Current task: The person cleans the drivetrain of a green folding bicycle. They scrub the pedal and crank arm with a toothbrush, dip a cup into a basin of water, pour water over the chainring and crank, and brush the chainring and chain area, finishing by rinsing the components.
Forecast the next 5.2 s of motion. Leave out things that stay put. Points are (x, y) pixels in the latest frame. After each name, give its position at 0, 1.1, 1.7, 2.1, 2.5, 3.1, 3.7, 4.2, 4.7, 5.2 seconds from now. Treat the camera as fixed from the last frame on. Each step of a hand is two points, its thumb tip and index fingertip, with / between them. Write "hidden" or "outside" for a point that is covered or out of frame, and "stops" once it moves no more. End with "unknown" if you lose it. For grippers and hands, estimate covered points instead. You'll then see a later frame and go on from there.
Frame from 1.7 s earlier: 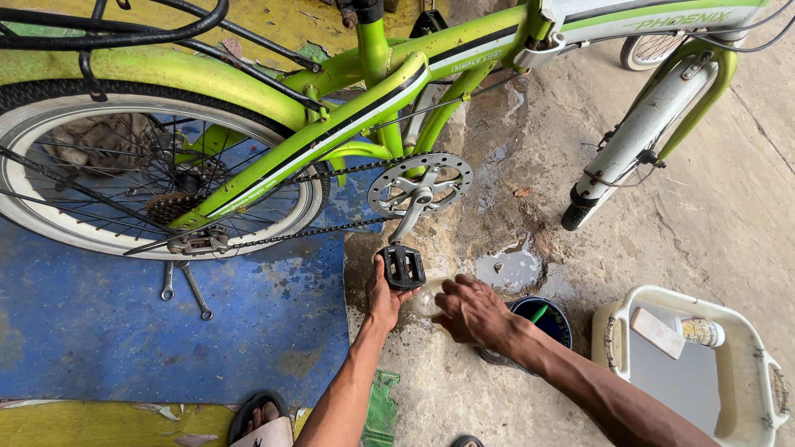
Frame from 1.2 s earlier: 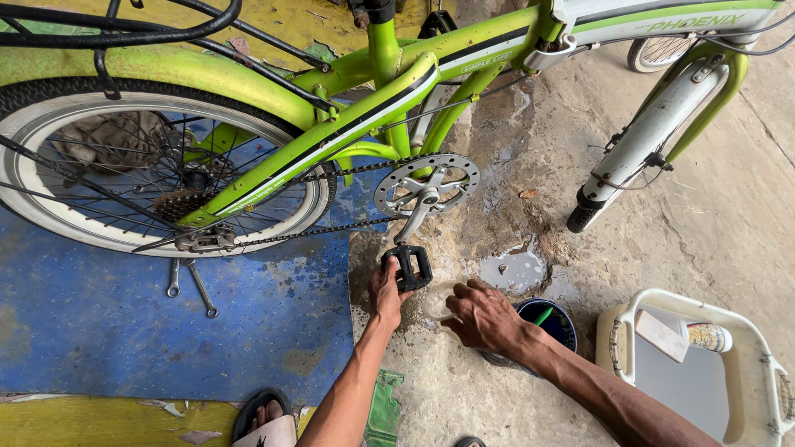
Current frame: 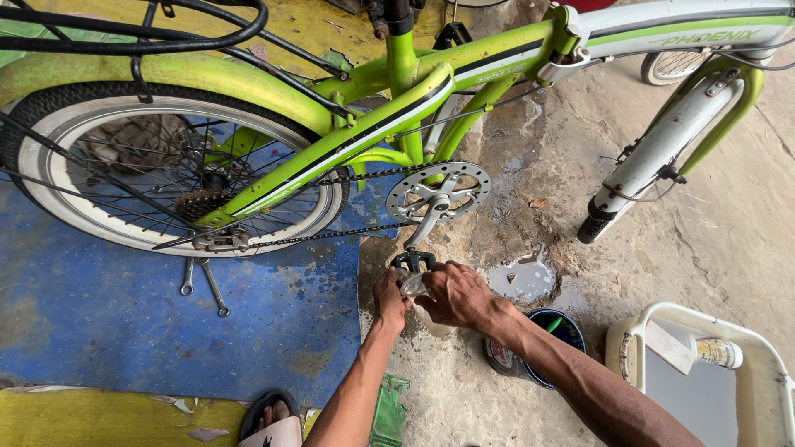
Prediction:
clear plastic cup: (421, 296) (431, 305) (445, 247) (473, 247) (725, 371) (688, 371) (469, 231) (479, 247) (463, 205) (509, 230)
left hand: (393, 261)/(406, 267) (392, 266)/(389, 260) (416, 244)/(412, 223) (428, 231)/(423, 218) (421, 233)/(416, 236) (415, 233)/(411, 223) (420, 210)/(421, 206) (417, 232)/(420, 213) (416, 214)/(402, 192) (412, 221)/(388, 197)
right hand: (426, 302)/(436, 292) (431, 322)/(439, 308) (443, 265)/(461, 257) (474, 243)/(488, 239) (705, 352)/(719, 358) (680, 387)/(680, 382) (478, 244)/(482, 245) (484, 268)/(489, 261) (474, 218)/(490, 221) (518, 242)/(521, 234)

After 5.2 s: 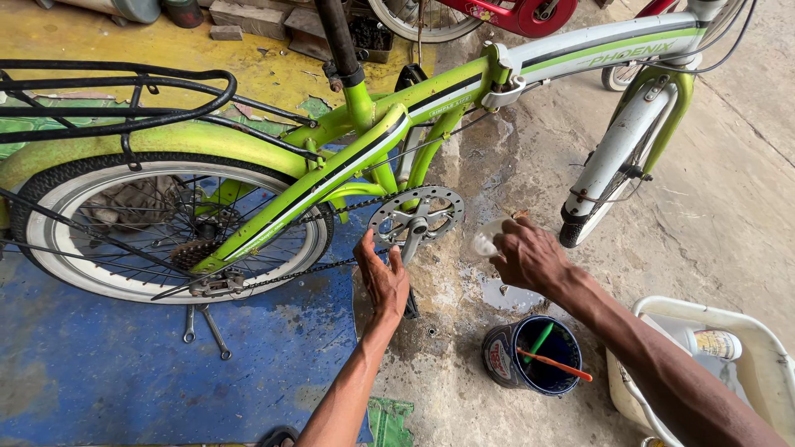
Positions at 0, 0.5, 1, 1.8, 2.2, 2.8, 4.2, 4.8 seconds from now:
clear plastic cup: (487, 243) (485, 239) (692, 343) (658, 358) stops
orange toothbrush: (555, 364) (555, 364) (555, 364) (537, 356) (528, 346) (529, 349) (419, 218) (445, 221)
left hand: (396, 246)/(371, 226) (413, 256)/(394, 227) (428, 262)/(401, 228) (410, 296)/(390, 260) stops
right hand: (498, 254)/(501, 246) (487, 255)/(498, 253) (676, 343)/(689, 344) (555, 358)/(558, 363) (542, 355)/(534, 340) (538, 338)/(531, 341) (442, 230)/(449, 246) (458, 237)/(466, 259)

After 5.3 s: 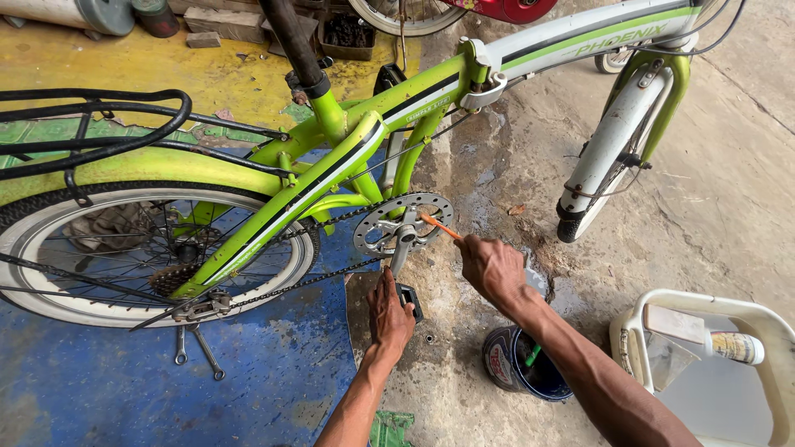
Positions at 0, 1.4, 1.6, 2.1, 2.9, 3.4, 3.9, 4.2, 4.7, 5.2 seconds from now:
orange toothbrush: (442, 227) (442, 232) (448, 223) (436, 213) (447, 209) (416, 227) (403, 217) (401, 220) (403, 220) (568, 350)
right hand: (457, 243)/(468, 263) (467, 247)/(475, 253) (466, 234)/(472, 236) (438, 213)/(445, 228) (458, 211)/(474, 229) (440, 236)/(435, 235) (411, 232)/(415, 226) (416, 232)/(420, 227) (420, 225)/(422, 233) (572, 350)/(585, 353)

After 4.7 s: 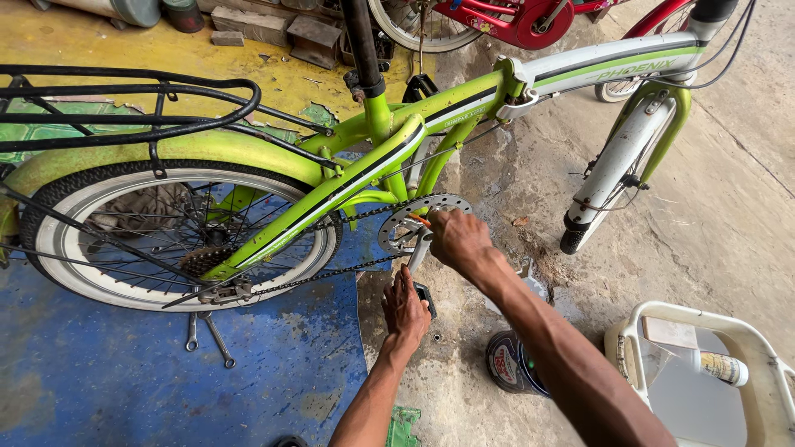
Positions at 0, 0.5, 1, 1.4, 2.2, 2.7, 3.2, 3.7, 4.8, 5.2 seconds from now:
clear plastic cup: (655, 361) (655, 361) (655, 361) (661, 366) (485, 201) (472, 205) (451, 224) (567, 277) (659, 366) (659, 366)
orange toothbrush: (422, 221) (569, 352) (553, 363) (553, 363) (553, 363) (553, 363) (553, 363) (553, 363) (553, 363) (537, 366)
left hand: (426, 302)/(401, 262) (426, 301)/(401, 263) (424, 302)/(401, 262) (424, 299)/(400, 261) (409, 233)/(395, 204) (411, 250)/(400, 240) (414, 238)/(411, 228) (424, 276)/(408, 248) (409, 288)/(392, 276) (411, 299)/(385, 283)
right hand: (440, 226)/(440, 234) (573, 352)/(585, 355) (664, 360)/(680, 331) (657, 367)/(654, 358) (502, 214)/(501, 215) (490, 216)/(486, 215) (475, 236)/(476, 237) (583, 293)/(579, 290) (585, 340)/(581, 339) (539, 365)/(524, 351)

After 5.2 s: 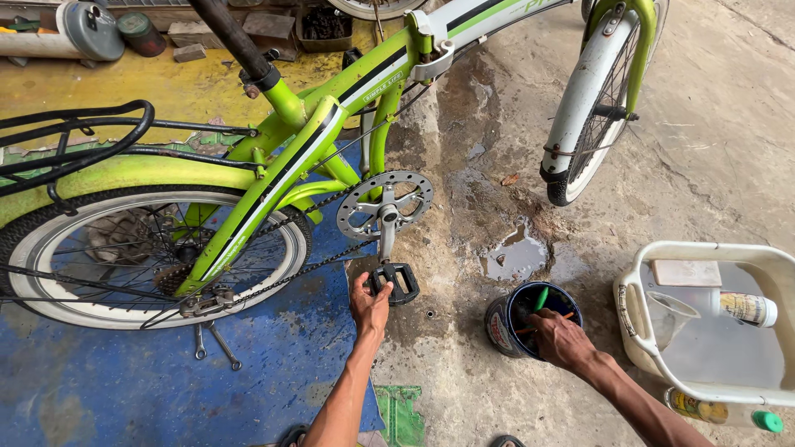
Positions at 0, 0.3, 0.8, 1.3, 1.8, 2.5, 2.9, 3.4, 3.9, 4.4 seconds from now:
orange toothbrush: (530, 329) (525, 330) (527, 332) (526, 334) (539, 294) (424, 220) (414, 229) stops
left hand: (393, 279)/(368, 267) (393, 279)/(367, 266) (398, 281)/(368, 264) (412, 284)/(378, 261) (410, 269)/(383, 249) (392, 253)/(389, 250) stops
right hand: (538, 327)/(522, 315) (528, 320)/(527, 322) (539, 328)/(535, 318) (538, 331)/(531, 328) (562, 294)/(572, 306) (450, 246)/(448, 234) (438, 243)/(432, 239) (430, 245)/(426, 244) (429, 248)/(425, 247) (426, 247)/(420, 246)

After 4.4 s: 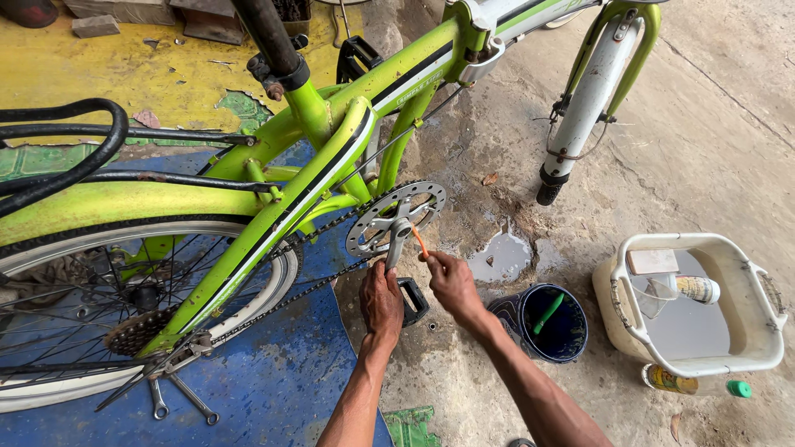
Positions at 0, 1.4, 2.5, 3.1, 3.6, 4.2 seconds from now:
orange toothbrush: (421, 243) (429, 220) (491, 220) (449, 228) (456, 243) (458, 251)
black bicycle pedal: (410, 302) (410, 300) (451, 275) (464, 260) stops
left hand: (393, 270)/(386, 262) (393, 271)/(388, 263) (435, 256)/(425, 244) (425, 240)/(433, 235) (400, 253)/(388, 259) (381, 245)/(364, 262)
right hand: (431, 258)/(421, 257) (444, 245)/(436, 243) (505, 248)/(500, 243) (466, 244)/(471, 244) (475, 254)/(482, 260) (475, 265)/(479, 280)

